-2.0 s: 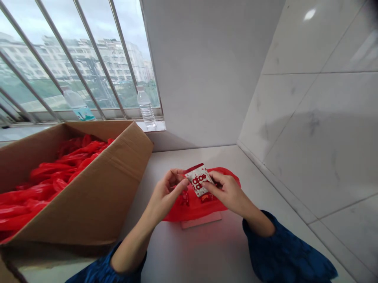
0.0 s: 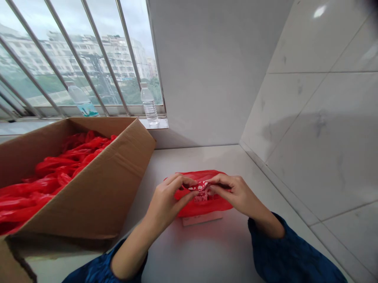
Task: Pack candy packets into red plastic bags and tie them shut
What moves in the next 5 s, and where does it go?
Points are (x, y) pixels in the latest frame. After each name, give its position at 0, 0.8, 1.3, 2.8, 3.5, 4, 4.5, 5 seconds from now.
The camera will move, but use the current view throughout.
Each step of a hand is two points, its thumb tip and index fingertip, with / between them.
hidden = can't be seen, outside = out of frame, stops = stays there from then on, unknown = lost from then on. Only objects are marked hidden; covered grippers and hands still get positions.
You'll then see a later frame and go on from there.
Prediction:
red candy packet with white dots: (201, 186) (196, 182) (200, 181) (204, 179) (202, 179) (202, 181) (200, 187) (199, 187)
left hand: (197, 191)/(196, 188) (182, 184)/(181, 183) (188, 183)/(186, 172) (200, 190)/(195, 200) (194, 181)/(190, 195) (194, 181)/(191, 194) (195, 181)/(188, 196) (194, 180)/(188, 195)
right hand: (210, 187)/(203, 186) (216, 189)/(212, 191) (210, 184)/(208, 177) (209, 185)/(206, 173) (209, 179)/(206, 168) (206, 179)/(208, 186) (203, 182)/(205, 191) (203, 183)/(205, 193)

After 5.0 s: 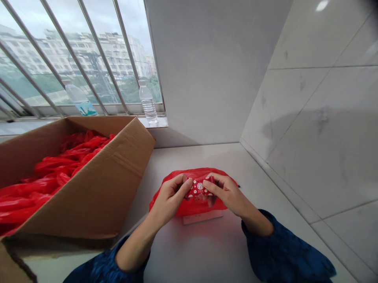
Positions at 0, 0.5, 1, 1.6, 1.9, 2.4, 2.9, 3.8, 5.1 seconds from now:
red plastic bag: (196, 199) (196, 199) (196, 199) (196, 199) (196, 199) (196, 199) (196, 199) (199, 189) (199, 190)
left hand: (194, 179)/(187, 194) (193, 180)/(185, 195) (192, 181)/(194, 183) (189, 177)/(190, 188) (196, 185)/(196, 184) (195, 184)/(192, 192) (192, 179)/(193, 185) (206, 205)/(213, 196) (198, 211)/(200, 207)
right hand: (203, 182)/(205, 192) (202, 184)/(202, 191) (207, 177)/(203, 189) (208, 176)/(208, 195) (207, 180)/(196, 184) (207, 181)/(194, 186) (206, 179)/(198, 192) unknown

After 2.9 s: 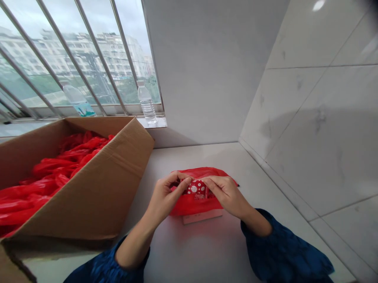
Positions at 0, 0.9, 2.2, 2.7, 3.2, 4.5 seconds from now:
red plastic bag: (197, 198) (198, 188) (199, 190) (199, 191) (199, 195) (199, 195)
left hand: (192, 179)/(192, 184) (205, 204)/(212, 195) (198, 211)/(200, 207) (198, 211)/(199, 206) (198, 190)/(196, 181) (194, 179)/(191, 192)

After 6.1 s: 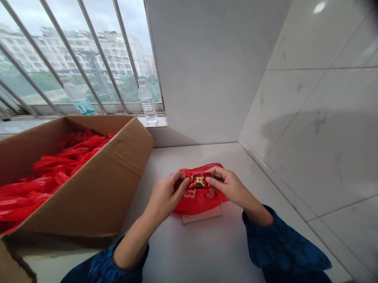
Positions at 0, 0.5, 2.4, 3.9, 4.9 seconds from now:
red candy packet marked 520: (211, 193) (211, 193) (210, 195) (199, 187) (200, 189)
left hand: (189, 179)/(186, 186) (190, 180)/(189, 184) (196, 219)/(200, 209) (193, 179)/(191, 188) (198, 185)/(196, 189)
right hand: (206, 179)/(205, 179) (206, 180)/(205, 182) (215, 197)/(210, 190) (206, 183)/(212, 195) (203, 183)/(205, 190)

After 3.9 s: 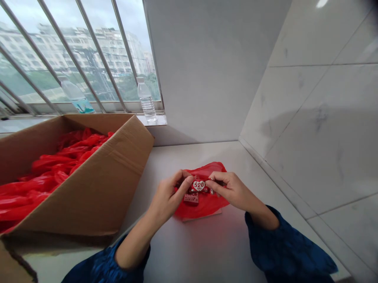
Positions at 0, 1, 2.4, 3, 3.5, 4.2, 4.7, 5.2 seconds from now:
red plastic bag: (200, 196) (200, 196) (200, 196) (196, 193) (194, 190) hidden (239, 212) (220, 209)
red candy packet marked 520: (199, 186) (199, 187) (188, 185) (188, 185) (188, 185) hidden hidden hidden
left hand: (192, 178)/(191, 187) (198, 183)/(196, 188) (172, 190)/(164, 173) (162, 196)/(166, 175) (163, 181)/(163, 163) (179, 143)/(174, 125) (203, 161)/(205, 151) (200, 173)/(201, 164)
right hand: (206, 182)/(212, 194) (203, 182)/(205, 188) (215, 181)/(207, 173) (228, 183)/(228, 180) (223, 177)/(223, 178) (246, 140)/(238, 144) (195, 168)/(190, 157) (208, 160)/(200, 145)

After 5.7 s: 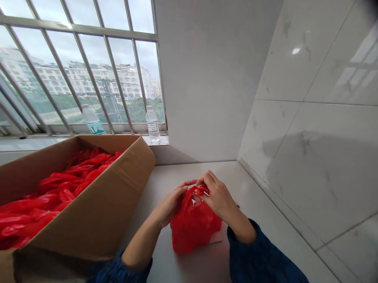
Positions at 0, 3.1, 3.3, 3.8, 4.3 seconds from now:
red plastic bag: (195, 222) outside outside (69, 243) (8, 235)
left hand: (191, 188)/(198, 183) outside outside (51, 251)/(59, 248) outside/(15, 260)
right hand: (200, 190)/(197, 188) outside outside outside unknown

